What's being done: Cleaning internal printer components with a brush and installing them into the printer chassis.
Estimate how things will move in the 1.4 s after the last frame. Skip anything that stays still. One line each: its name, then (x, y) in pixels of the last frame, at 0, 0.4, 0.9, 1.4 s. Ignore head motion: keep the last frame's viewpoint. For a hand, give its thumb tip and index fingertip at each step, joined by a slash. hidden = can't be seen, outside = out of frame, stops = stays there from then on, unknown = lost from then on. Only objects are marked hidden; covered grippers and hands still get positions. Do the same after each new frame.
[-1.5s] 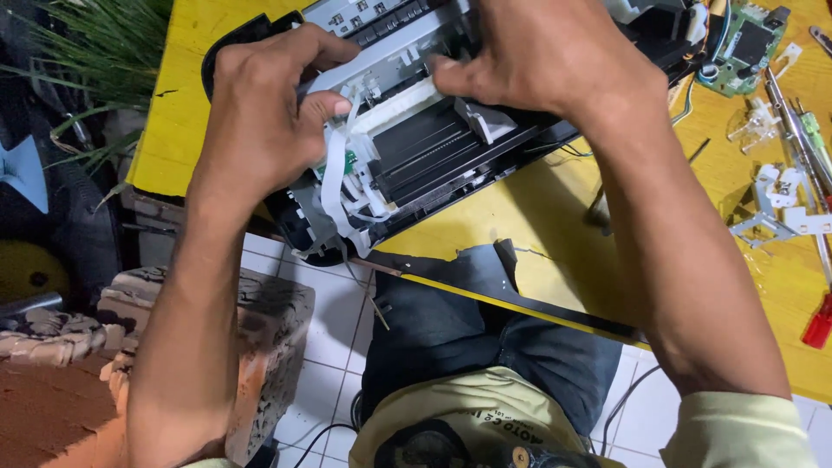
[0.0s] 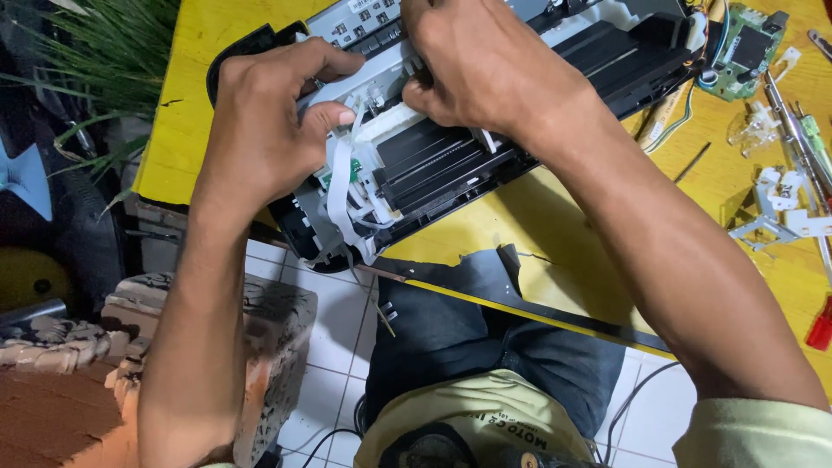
left hand: (353, 105)/(354, 67) (355, 116)/(343, 73) (385, 79)/(386, 57) (386, 76)/(380, 66)
right hand: (415, 82)/(442, 56) (417, 88)/(440, 46) (437, 83)/(446, 60) (432, 82)/(434, 48)

